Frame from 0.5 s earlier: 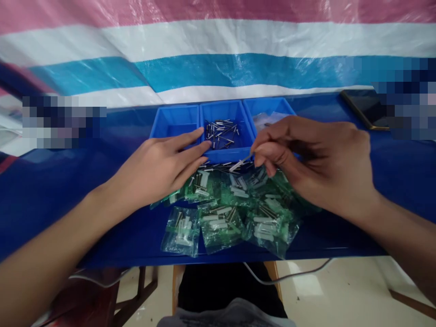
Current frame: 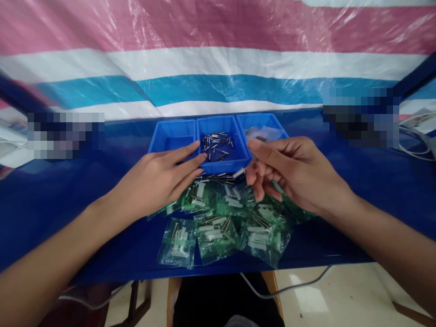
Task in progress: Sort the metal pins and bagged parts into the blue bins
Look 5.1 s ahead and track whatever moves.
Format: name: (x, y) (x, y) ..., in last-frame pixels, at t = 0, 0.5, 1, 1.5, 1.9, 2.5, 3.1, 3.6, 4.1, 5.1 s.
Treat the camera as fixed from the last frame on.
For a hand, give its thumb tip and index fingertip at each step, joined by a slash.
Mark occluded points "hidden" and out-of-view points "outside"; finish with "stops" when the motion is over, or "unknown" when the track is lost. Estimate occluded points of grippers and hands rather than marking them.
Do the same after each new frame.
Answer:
right hand: (241, 146)/(260, 179) (238, 174)/(225, 179) (240, 180)/(226, 182) (247, 169)/(232, 175) (231, 171)/(267, 200) (239, 168)/(235, 181) (236, 178)/(224, 180) (232, 174)/(265, 204) unknown

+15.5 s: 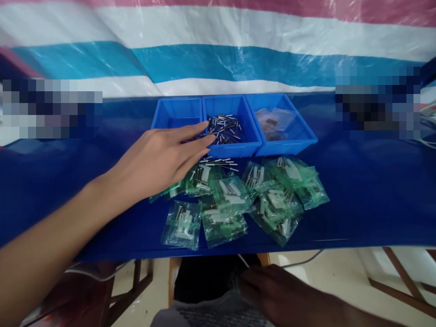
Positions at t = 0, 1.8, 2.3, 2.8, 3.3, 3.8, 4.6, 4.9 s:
green bag of screws and wall plugs: hidden (261, 106) (189, 84) (183, 138) hidden hidden hidden hidden
left hand: (204, 154)/(216, 142) (213, 137)/(228, 106) (186, 111)/(191, 105) (190, 126)/(191, 136) (193, 126)/(201, 121) (208, 150)/(212, 135) (209, 148)/(215, 140) (209, 150)/(213, 141)
right hand: (248, 283)/(237, 280) (263, 121)/(249, 123) (244, 159)/(229, 133) (222, 178)/(216, 180) (181, 177)/(193, 179) (251, 117)/(283, 134) (233, 169)/(223, 173) (242, 160)/(256, 170)

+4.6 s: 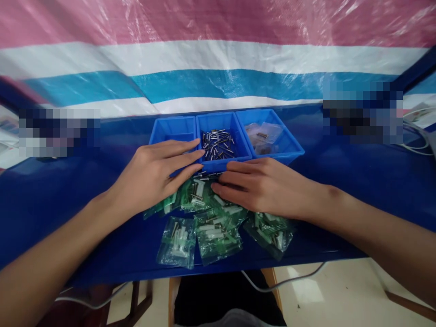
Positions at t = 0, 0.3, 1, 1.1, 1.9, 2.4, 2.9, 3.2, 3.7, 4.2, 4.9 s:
metal pin: hidden hidden hidden hidden hidden hidden hidden (234, 177) (241, 140) hidden hidden
right hand: (227, 185)/(219, 188) (233, 180)/(245, 189) unknown

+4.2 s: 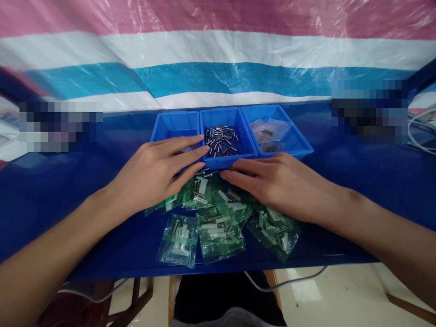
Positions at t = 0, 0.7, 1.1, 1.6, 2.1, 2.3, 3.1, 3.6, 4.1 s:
metal pin: hidden (230, 169) (238, 160) hidden hidden hidden hidden hidden hidden
metal pin: hidden hidden hidden hidden (229, 172) (253, 180) hidden hidden hidden
right hand: (241, 177)/(224, 179) (244, 161)/(244, 172) (245, 141)/(251, 152) (225, 179)/(208, 180) (235, 170)/(235, 179) (233, 162)/(267, 192) (234, 177)/(221, 177) (244, 161)/(222, 174) (240, 143)/(253, 160)

